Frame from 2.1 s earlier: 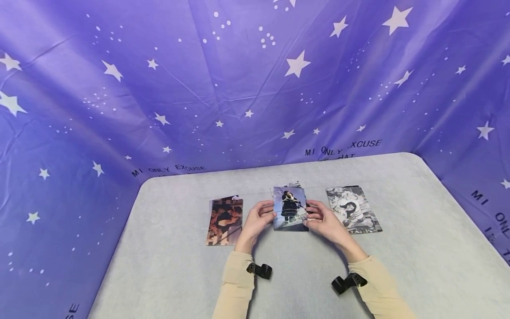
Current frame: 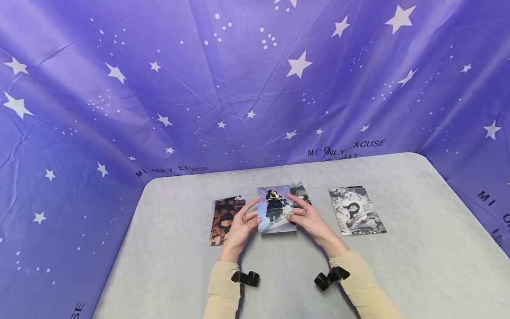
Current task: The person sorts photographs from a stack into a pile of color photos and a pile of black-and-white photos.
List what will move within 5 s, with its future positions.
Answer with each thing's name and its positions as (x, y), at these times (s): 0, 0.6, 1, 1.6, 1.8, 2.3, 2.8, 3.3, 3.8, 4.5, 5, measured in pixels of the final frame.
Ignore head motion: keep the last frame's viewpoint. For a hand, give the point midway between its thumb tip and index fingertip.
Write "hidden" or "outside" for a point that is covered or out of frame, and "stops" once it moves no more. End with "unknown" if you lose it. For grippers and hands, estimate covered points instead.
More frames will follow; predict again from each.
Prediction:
color photo of a person in black against a blue sky: (275, 208) (263, 211) (255, 214) (242, 218) (237, 219) (230, 219) stops
left hand: (264, 211) (251, 214) (243, 217) (230, 222) (225, 223) (217, 224) (215, 226) (212, 226) (210, 227) (222, 222) (235, 222)
right hand: (291, 207) (277, 211) (270, 214) (256, 218) (251, 219) (244, 220) (242, 221) (241, 221) (248, 219) (266, 218) (283, 211)

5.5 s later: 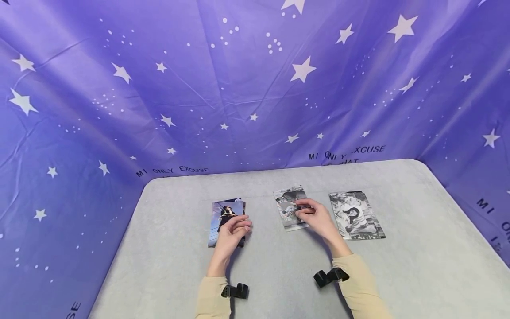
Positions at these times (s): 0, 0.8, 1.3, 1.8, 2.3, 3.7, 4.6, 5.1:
black-and-white photo with mottled gray shapes: (293, 207) (293, 207) (295, 206) (294, 211) (299, 217) (317, 215) (339, 217) (347, 215)
left hand: (251, 225) (283, 218) (284, 215) (282, 217) (287, 220) (305, 217) (329, 218) (338, 216)
right hand: (300, 209) (316, 206) (314, 207) (316, 212) (320, 218) (336, 213) (356, 211) (363, 209)

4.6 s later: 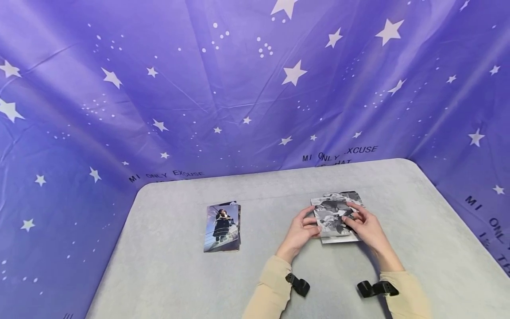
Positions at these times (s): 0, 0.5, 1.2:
black-and-white photo with mottled gray shapes: (333, 217) (341, 215) (345, 214)
left hand: (323, 219) (332, 217) (338, 217)
right hand: (350, 211) (357, 209) (361, 210)

